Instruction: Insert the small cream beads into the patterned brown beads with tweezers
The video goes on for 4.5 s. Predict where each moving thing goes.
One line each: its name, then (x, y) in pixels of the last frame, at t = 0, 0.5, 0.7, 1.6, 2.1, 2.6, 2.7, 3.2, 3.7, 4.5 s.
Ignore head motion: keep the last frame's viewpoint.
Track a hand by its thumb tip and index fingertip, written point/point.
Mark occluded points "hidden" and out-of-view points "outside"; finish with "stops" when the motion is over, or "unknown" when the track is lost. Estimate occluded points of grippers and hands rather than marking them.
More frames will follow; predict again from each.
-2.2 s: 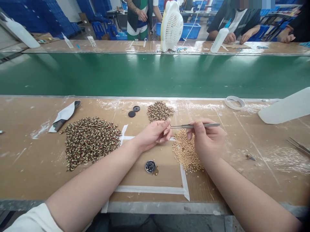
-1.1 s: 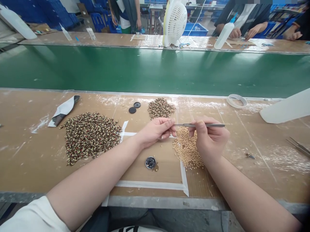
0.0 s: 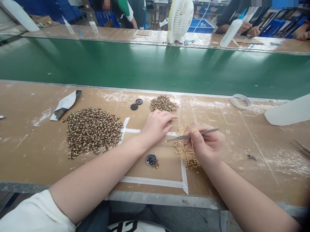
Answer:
metal tweezers: (193, 135) (173, 153) (170, 153) (169, 154) (177, 144) (196, 126) (199, 124) (203, 122) (197, 124) (193, 121)
left hand: (172, 126)/(177, 120) (173, 127)/(176, 126) (177, 128)/(181, 127) (178, 126)/(180, 122) (178, 130)/(181, 126) (178, 132)/(181, 127) (179, 132)/(180, 126) (179, 132)/(181, 125) (180, 133)/(182, 128) (183, 131)/(183, 129)
right hand: (190, 131)/(187, 138) (167, 155)/(169, 160) (161, 158)/(165, 162) (159, 158)/(163, 162) (172, 144)/(173, 150) (194, 120)/(191, 128) (196, 118)/(193, 127) (201, 116)/(196, 124) (195, 119)/(192, 127) (194, 110)/(191, 120)

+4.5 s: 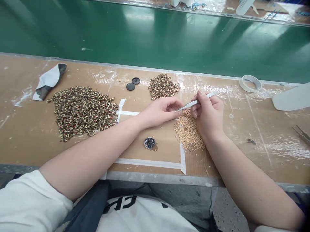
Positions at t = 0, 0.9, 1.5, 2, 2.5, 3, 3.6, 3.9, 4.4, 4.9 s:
metal tweezers: (196, 102) (196, 102) (195, 101) (194, 102) (193, 103) (193, 103) (205, 97) (207, 96) (199, 101) (210, 95)
left hand: (184, 114)/(184, 112) (184, 113)/(184, 112) (184, 113)/(184, 113) (184, 114)/(185, 112) (184, 114)/(185, 112) (184, 113)/(185, 112) (184, 107)/(187, 105) (181, 98)/(177, 104) (184, 104)/(174, 113) (175, 92)/(173, 101)
right hand: (200, 89)/(194, 101) (198, 90)/(193, 102) (196, 90)/(191, 102) (196, 91)/(191, 102) (195, 92)/(190, 103) (194, 92)/(190, 102) (213, 87)/(201, 98) (216, 87)/(203, 96) (208, 89)/(195, 99) (220, 85)/(204, 93)

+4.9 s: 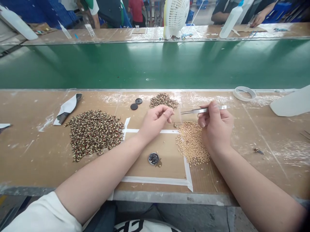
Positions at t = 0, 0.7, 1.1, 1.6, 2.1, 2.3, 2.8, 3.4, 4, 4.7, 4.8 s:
metal tweezers: (204, 110) (199, 112) (206, 108) (194, 114) (181, 122) (181, 122) (182, 123) (181, 124) (180, 125) stops
left hand: (173, 110)/(172, 118) (180, 119)/(179, 124) (179, 126)/(178, 126) (177, 127)/(173, 126) (173, 127)/(174, 126) (175, 125)/(176, 126) (175, 125)/(174, 125) (173, 125)/(171, 124) (173, 124)/(165, 125) (171, 128)/(167, 127) (171, 130)/(167, 128)
right hand: (211, 102)/(200, 109) (194, 109)/(189, 112) (205, 103)/(196, 111) (188, 112)/(185, 119) (174, 124)/(174, 129) (173, 126)/(173, 129) (173, 126)/(173, 129) (172, 128)/(173, 129) (172, 128)/(172, 130) stops

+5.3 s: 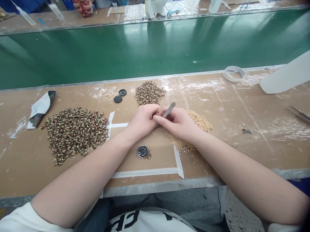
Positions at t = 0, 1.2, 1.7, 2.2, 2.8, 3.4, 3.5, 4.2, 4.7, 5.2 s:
metal tweezers: (165, 115) (167, 116) (167, 116) (167, 117) (165, 118) (165, 118) (165, 118) (165, 119) (178, 108) (195, 98)
left hand: (158, 120)/(154, 120) (159, 119)/(161, 116) (160, 120)/(164, 116) (160, 121)/(164, 118) (160, 122)/(159, 122) (159, 121)/(161, 122) (159, 121)/(160, 122) (161, 121)/(163, 121) (164, 107)/(159, 119) (156, 98)/(149, 118)
right hand: (155, 119)/(158, 123) (157, 120)/(160, 123) (156, 120)/(160, 124) (156, 122)/(161, 125) (155, 124)/(159, 127) (155, 124)/(160, 127) (155, 124)/(160, 127) (154, 126)/(159, 129) (161, 112)/(162, 114) (188, 93)/(182, 100)

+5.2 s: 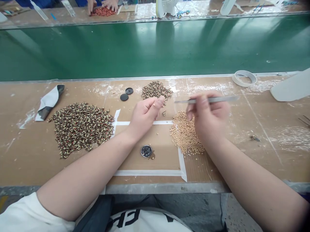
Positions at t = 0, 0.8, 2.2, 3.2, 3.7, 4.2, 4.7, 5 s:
metal tweezers: (206, 101) (187, 104) (181, 113) (193, 110) (189, 110) (186, 112) (183, 111) (183, 110)
left hand: (165, 98)/(156, 117) (160, 93)/(159, 110) (159, 91)/(159, 109) (175, 110)/(169, 120) (175, 111)/(169, 119) (174, 112)/(170, 118) (173, 113)/(168, 120) (171, 114)/(168, 120)
right hand: (199, 94)/(191, 102) (176, 105)/(177, 112) (170, 115)/(173, 122) (178, 111)/(177, 116) (174, 111)/(176, 117) (171, 114)/(173, 118) stops

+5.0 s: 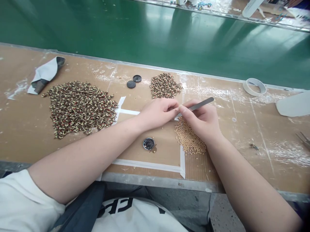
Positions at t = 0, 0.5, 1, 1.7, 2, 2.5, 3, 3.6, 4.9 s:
right hand: (179, 109)/(180, 114) (179, 109)/(180, 115) (179, 110)/(180, 116) (176, 112)/(179, 118) stops

